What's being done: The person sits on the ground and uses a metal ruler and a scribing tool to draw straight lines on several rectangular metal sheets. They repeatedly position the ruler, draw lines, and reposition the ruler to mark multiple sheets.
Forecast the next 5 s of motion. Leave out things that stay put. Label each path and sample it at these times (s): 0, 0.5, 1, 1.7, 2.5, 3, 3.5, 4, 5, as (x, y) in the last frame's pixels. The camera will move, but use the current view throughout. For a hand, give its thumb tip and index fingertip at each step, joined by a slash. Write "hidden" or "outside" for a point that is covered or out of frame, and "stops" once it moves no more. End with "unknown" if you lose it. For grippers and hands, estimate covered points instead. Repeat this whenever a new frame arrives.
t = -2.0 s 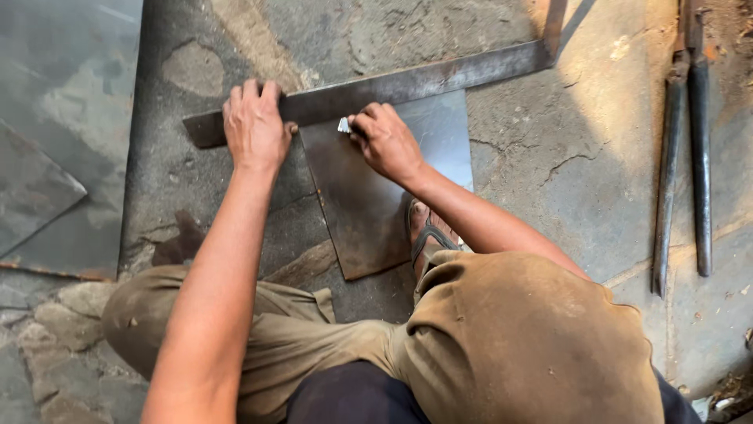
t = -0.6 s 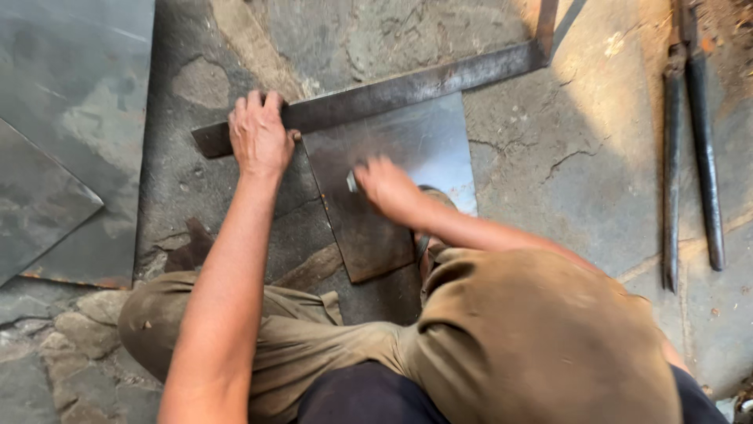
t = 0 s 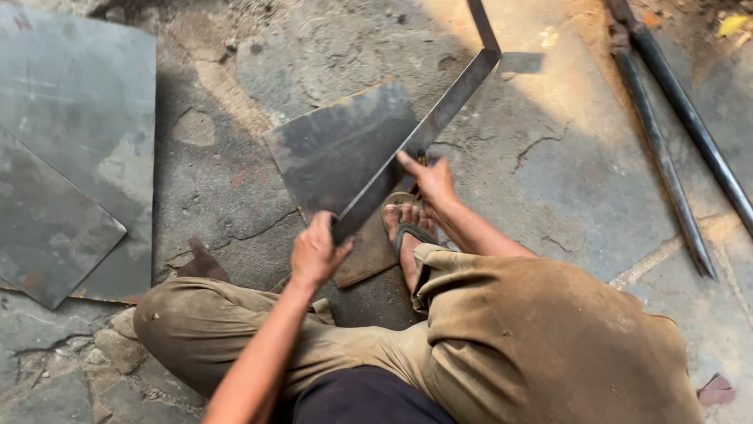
L-shaped steel ruler: (418, 144) (536, 159) (618, 179) (604, 162) (571, 173) (596, 155) (604, 151) (609, 155) (513, 112)
rectangular metal sheet with a rusty edge: (359, 179) (360, 178) (305, 153) (343, 142) (357, 139) (349, 141) (341, 135) (296, 111) (340, 107)
small metal scribing tool with yellow band: (424, 159) (639, 114) (667, 119) (703, 125) (695, 121) (689, 119) (696, 123) (702, 132) (579, 93)
left hand: (355, 241)/(334, 218) (365, 147)/(338, 116) (243, 155)/(193, 135) (277, 194)/(273, 196) (279, 201)/(280, 194) (281, 173)/(279, 174) (268, 156)/(271, 161) (247, 162)/(242, 182) (342, 76)/(326, 33)
right hand: (402, 156)/(414, 165) (591, 112)/(588, 90) (686, 128)/(675, 119) (654, 124)/(649, 110) (598, 135)/(588, 124) (636, 116)/(646, 81) (628, 118)/(651, 74) (640, 123)/(659, 84) (534, 95)/(552, 60)

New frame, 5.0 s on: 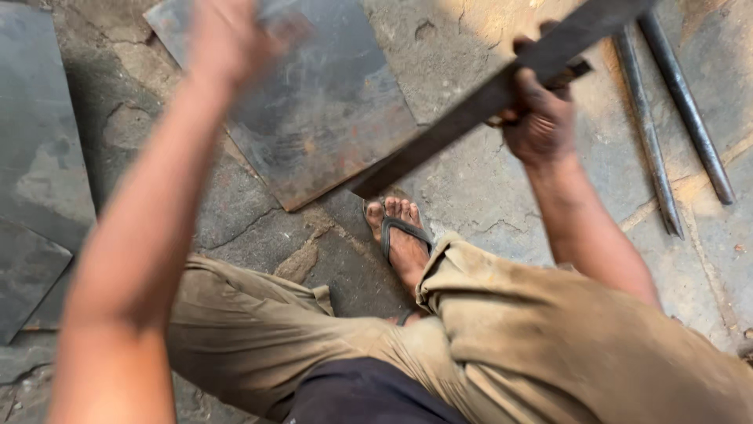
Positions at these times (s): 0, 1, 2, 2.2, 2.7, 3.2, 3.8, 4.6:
L-shaped steel ruler: (500, 92) (355, 121) stops
small metal scribing tool with yellow band: (572, 71) (449, 75) (449, 75) (453, 81) (411, 127) (420, 153) (410, 138) (394, 133)
left hand: (303, 55)/outside (286, 173)/(273, 141) (288, 179)/(274, 148) stops
right hand: (524, 75)/(543, 29) (447, 94)/(437, 53) (449, 87)/(446, 55) (445, 99)/(446, 73) (413, 134)/(413, 120) (429, 160)/(429, 158) (416, 138)/(417, 142) (395, 139)/(396, 130)

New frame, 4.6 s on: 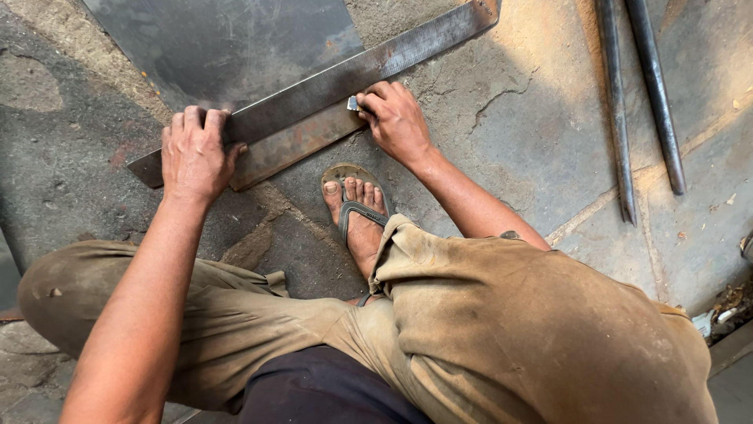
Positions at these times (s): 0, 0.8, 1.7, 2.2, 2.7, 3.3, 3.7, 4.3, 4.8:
small metal scribing tool with yellow band: (358, 105) (354, 104) (322, 138) (298, 132) (298, 132) (342, 66) (340, 61) (297, 134) (279, 138)
left hand: (242, 147)/(223, 112) (246, 144)/(224, 109) (254, 139)/(234, 107) (256, 138)/(236, 107) (256, 134)/(237, 109) (256, 137)/(238, 109) (225, 154)/(202, 123) (220, 147)/(204, 126) (222, 140)/(208, 125)
right hand: (359, 112)/(360, 102) (365, 107)/(367, 107) (326, 149)/(326, 130) (300, 141)/(300, 126) (304, 140)/(300, 127) (354, 79)/(344, 47) (360, 61)/(349, 49) (317, 135)/(295, 120) (296, 141)/(289, 136)

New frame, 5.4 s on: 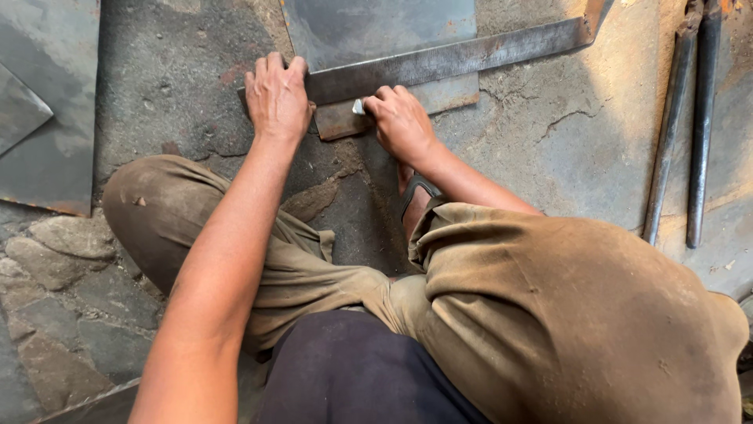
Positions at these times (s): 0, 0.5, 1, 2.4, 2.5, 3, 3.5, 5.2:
L-shaped steel ruler: (418, 66) (419, 67) (419, 65) (576, 63) (598, 71) (645, 67) (544, 68) (321, 56)
rectangular metal sheet with a rusty edge: (384, 27) (384, 27) (384, 27) outside outside (350, 0) (412, 79) (432, 86)
small metal scribing tool with yellow band: (360, 107) (356, 108) (357, 109) (599, 74) (621, 81) (602, 83) (582, 86) (449, 21)
left hand: (297, 94)/(296, 75) (296, 94)/(295, 79) (296, 84)/(296, 73) (366, 104)/(368, 109) (360, 99)/(363, 95) (209, 10)/(216, 9) (330, 60)/(306, 61) (275, 85)/(260, 50)
right hand: (380, 113)/(369, 107) (360, 117)/(360, 101) (364, 117)/(360, 106) (547, 85)/(594, 65) (567, 90)/(617, 71) (608, 108)/(657, 91) (546, 105)/(584, 71) (441, 50)/(454, 11)

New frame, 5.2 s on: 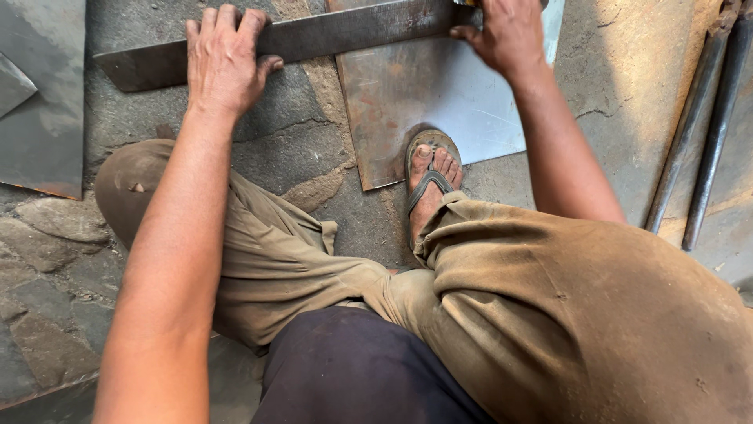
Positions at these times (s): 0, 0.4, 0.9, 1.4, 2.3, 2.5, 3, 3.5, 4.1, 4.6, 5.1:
L-shaped steel ruler: (327, 34) (328, 34) (330, 35) (333, 34) (327, 38) (326, 37) (328, 36) (330, 35) (342, 36) (390, 25) (389, 25)
small metal scribing tool with yellow band: (466, 2) (362, 75) (353, 64) (353, 64) (374, 61) (368, 68) (373, 60) (428, 45) (466, 2) outside outside
left hand: (277, 63)/(262, 24) (277, 62)/(263, 24) (281, 64)/(265, 26) (283, 63)/(266, 20) (281, 68)/(261, 23) (278, 64)/(259, 21) (278, 65)/(261, 22) (272, 61)/(256, 21) (279, 65)/(260, 20) (289, 67)/(274, 17) (294, 66)/(274, 20)
right hand: (455, 34)/outside (364, 86)/(368, 69) (355, 69)/(356, 58) (360, 74)/(357, 57) (380, 70)/(379, 54) (383, 86)/(378, 77) (382, 72)/(377, 56) (430, 69)/(431, 39) (461, 33)/outside (515, 21)/outside (521, 19)/outside

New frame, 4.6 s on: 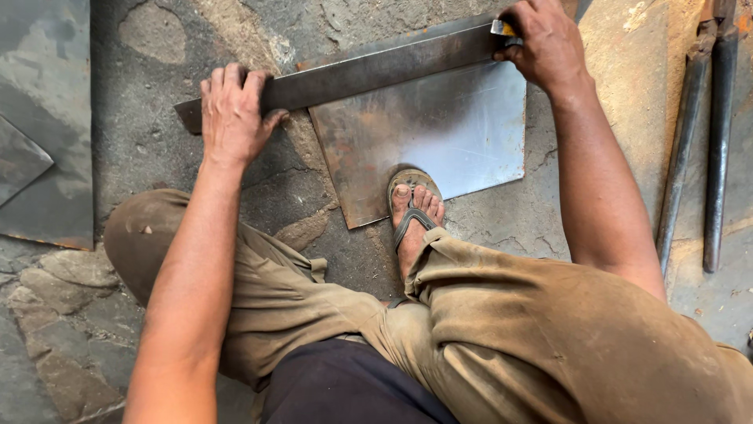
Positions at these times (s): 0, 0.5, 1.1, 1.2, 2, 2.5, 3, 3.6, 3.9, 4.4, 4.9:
L-shaped steel ruler: (371, 72) (371, 71) (342, 78) (341, 79) (308, 89) (309, 90) (311, 90) (294, 101) (299, 103) (309, 105) (298, 103)
small metal scribing tool with yellow band: (504, 28) (506, 27) (469, 38) (468, 38) (435, 54) (431, 56) (425, 56) (413, 61) (496, 74) (492, 71) (481, 87)
left hand: (281, 116)/(263, 75) (286, 115)/(264, 77) (255, 125)/(227, 86) (255, 123)/(226, 88) (220, 132)/(183, 98) (218, 133)/(184, 101) (210, 134)/(179, 108) (333, 74)/(334, 65) (333, 88)/(331, 67) (339, 104)/(328, 73) (334, 104)/(324, 75)
right hand: (494, 57)/(504, 17) (499, 54)/(507, 8) (468, 60)/(473, 24) (471, 59)/(474, 24) (437, 70)/(437, 38) (433, 74)/(430, 39) (429, 76)/(429, 41) (424, 66)/(420, 40) (490, 81)/(494, 64) (489, 78)/(496, 66) (495, 80)/(494, 82)

